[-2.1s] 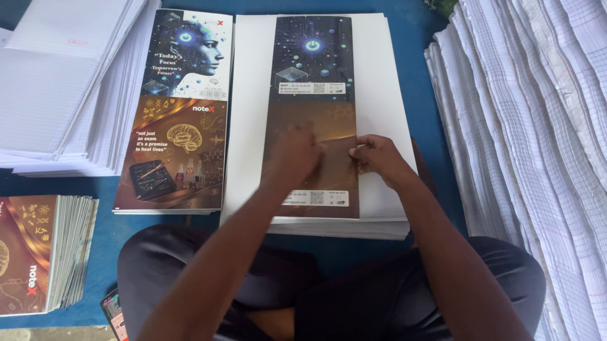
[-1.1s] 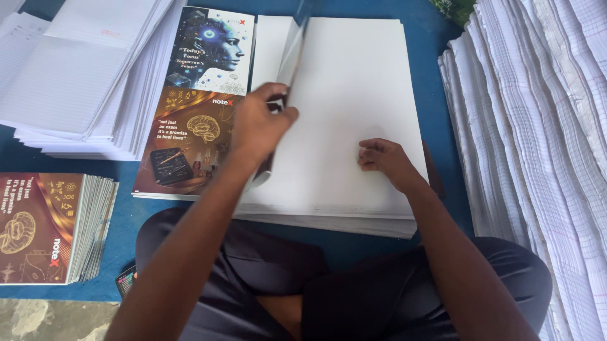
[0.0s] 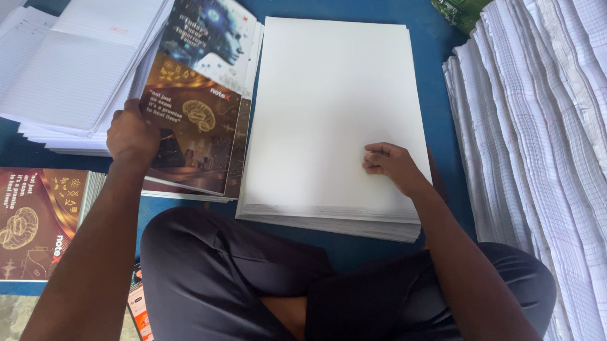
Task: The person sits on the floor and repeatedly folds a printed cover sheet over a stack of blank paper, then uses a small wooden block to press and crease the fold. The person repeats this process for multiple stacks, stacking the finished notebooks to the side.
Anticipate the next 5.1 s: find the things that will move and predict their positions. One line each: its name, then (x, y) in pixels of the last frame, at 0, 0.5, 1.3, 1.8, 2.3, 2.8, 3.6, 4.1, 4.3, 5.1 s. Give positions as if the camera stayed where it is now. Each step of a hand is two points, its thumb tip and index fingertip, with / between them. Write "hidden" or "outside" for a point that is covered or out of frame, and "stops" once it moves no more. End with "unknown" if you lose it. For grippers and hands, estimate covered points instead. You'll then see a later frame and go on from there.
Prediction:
printed notebook cover sheet: (201, 90) (210, 97) stops
printed notebook cover sheet: (336, 113) (336, 113) (336, 113) (343, 108) (351, 106) (351, 104) (357, 102) (396, 103) (404, 104) (391, 109)
left hand: (150, 121)/(139, 106) (167, 128)/(151, 122) (258, 149)/(244, 139) (264, 151)/(258, 139) (267, 150)/(262, 145) (254, 140)/(251, 136) (271, 146)/(264, 152) (304, 152)/(285, 159) (312, 154)/(290, 160) (319, 157)/(304, 143)
right hand: (371, 154)/(367, 150) (370, 154)/(366, 150) (409, 146)/(433, 134) (410, 147)/(435, 142) (429, 139)/(436, 137) (432, 140)/(434, 139) (428, 136)/(436, 126) (473, 113)/(469, 121) (490, 101)/(472, 112) (438, 106)/(443, 86)

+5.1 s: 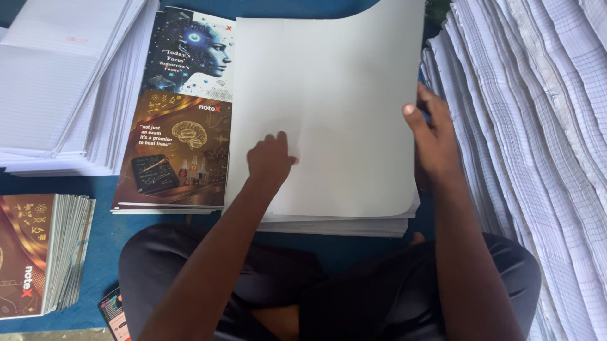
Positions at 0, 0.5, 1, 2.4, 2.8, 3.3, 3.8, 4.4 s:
printed notebook cover sheet: (358, 116) (356, 115) (344, 109) (327, 108) (325, 110) (321, 111) stops
left hand: (297, 161)/(281, 148) (300, 154)/(306, 148) (294, 125)/(296, 143) (297, 126)/(289, 139) (297, 132)/(276, 133) (291, 136)/(276, 134) stops
right hand: (409, 107)/(414, 86) (373, 117)/(367, 90) (324, 135)/(328, 106) (336, 106)/(357, 81) (331, 111)/(353, 83) (322, 121)/(345, 87) (321, 123)/(344, 90) (321, 126)/(343, 93)

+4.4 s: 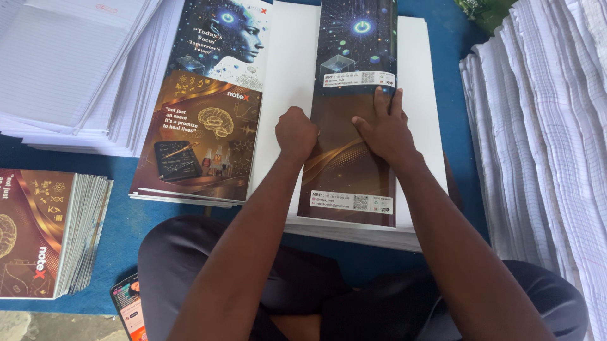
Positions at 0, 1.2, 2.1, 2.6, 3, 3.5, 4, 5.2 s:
small dark wooden block: (453, 184) (453, 184) (453, 184) (453, 184) (453, 184) (450, 178) (461, 121) (401, 113)
left hand: (314, 128)/(304, 123) (323, 120)/(323, 112) (339, 137)/(340, 81) (343, 124)/(341, 80) (339, 139)/(343, 82) stops
right hand: (353, 121)/(381, 87) (352, 130)/(374, 106) (351, 129)/(372, 107) (356, 128)/(372, 108) (446, 142)/(447, 138) (447, 189)/(457, 184) (457, 136)/(463, 127) (397, 128)/(396, 108)

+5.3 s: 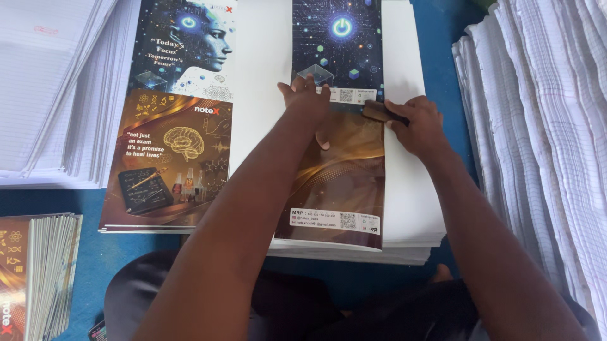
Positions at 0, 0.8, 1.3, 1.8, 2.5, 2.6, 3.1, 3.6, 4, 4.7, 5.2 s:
printed notebook cover sheet: (338, 117) (336, 114) (338, 113) (339, 114) (338, 112) (338, 113) (342, 103) stops
small dark wooden block: (391, 116) (386, 80) (388, 52) (389, 29) (384, 13) (384, 15) (393, 40) (391, 61) (397, 70) (397, 102) (393, 133)
left hand: (325, 151)/(325, 83) (325, 151)/(324, 82) (325, 150)/(324, 82) (327, 150)/(325, 82) (325, 148)/(324, 81) (327, 148)/(325, 81) (331, 139)/(328, 71) (334, 135)/(331, 66) (334, 134)/(332, 67) (333, 145)/(333, 65) (333, 143)/(334, 64)
right hand: (391, 127)/(388, 104) (386, 94)/(383, 70) (386, 66)/(386, 45) (385, 43)/(389, 25) (384, 24)/(387, 11) (385, 27)/(385, 13) (404, 43)/(396, 35) (397, 62)/(396, 53) (398, 80)/(393, 56) (397, 108)/(391, 85) (393, 137)/(386, 116)

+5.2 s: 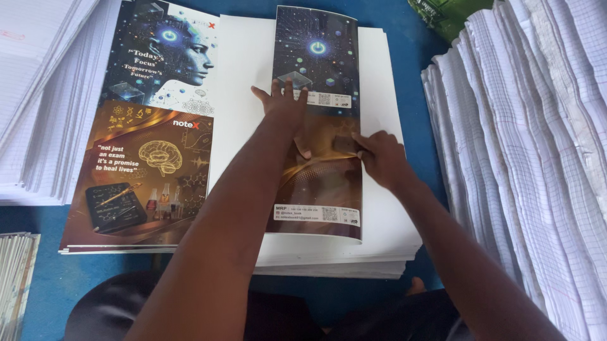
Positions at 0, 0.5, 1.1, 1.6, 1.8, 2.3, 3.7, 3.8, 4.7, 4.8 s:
small dark wooden block: (359, 149) (355, 170) (356, 168) (357, 171) (357, 184) (357, 215) (421, 179) (428, 180) (424, 189) (424, 189)
left hand: (305, 159)/(305, 86) (305, 161)/(305, 89) (308, 182)/(309, 133) (302, 195)/(310, 125) (302, 196)/(310, 125) (301, 195)/(310, 125) (300, 195)/(309, 124) (299, 195)/(308, 125) (301, 189)/(300, 131) (301, 188)/(300, 140)
right hand: (361, 153)/(354, 134) (360, 175)/(351, 156) (360, 174)/(350, 154) (361, 176)/(352, 157) (360, 189)/(349, 169) (360, 221)/(345, 205) (423, 180)/(424, 155) (434, 182)/(436, 159) (380, 168)/(390, 156) (366, 175)/(377, 163)

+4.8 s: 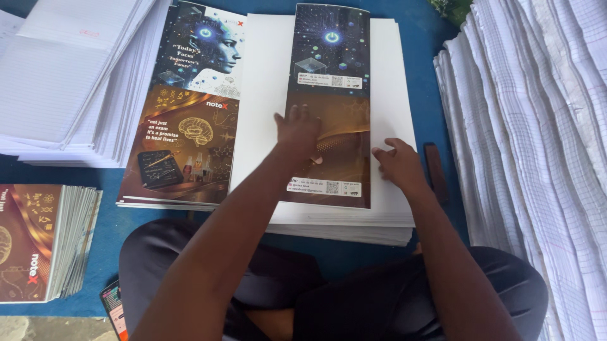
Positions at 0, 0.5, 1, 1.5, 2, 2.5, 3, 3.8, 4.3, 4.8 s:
printed notebook cover sheet: (328, 101) (329, 100) (324, 96) (295, 81) (234, 77) (189, 93) (179, 99) (185, 99) stops
printed notebook cover sheet: (264, 106) (264, 106) (264, 106) (264, 106) (264, 106) (264, 106) (264, 106) (264, 106) (264, 106) (326, 111)
left hand: (316, 163)/(317, 122) (361, 176)/(340, 142) (361, 166)/(341, 129) (296, 133)/(293, 99) (195, 108)/(188, 70) (139, 133)/(126, 108) (129, 151)/(114, 127) (212, 129)/(214, 124) (244, 156)/(228, 135) (249, 160)/(233, 136)
right hand: (375, 151)/(387, 143) (366, 151)/(362, 146) (359, 143)/(345, 146) (358, 145)/(349, 149) (354, 148)/(348, 152) (351, 149)/(346, 153) (351, 148)/(346, 151) (358, 143)/(351, 145) (398, 152)/(429, 144) (405, 151)/(420, 153)

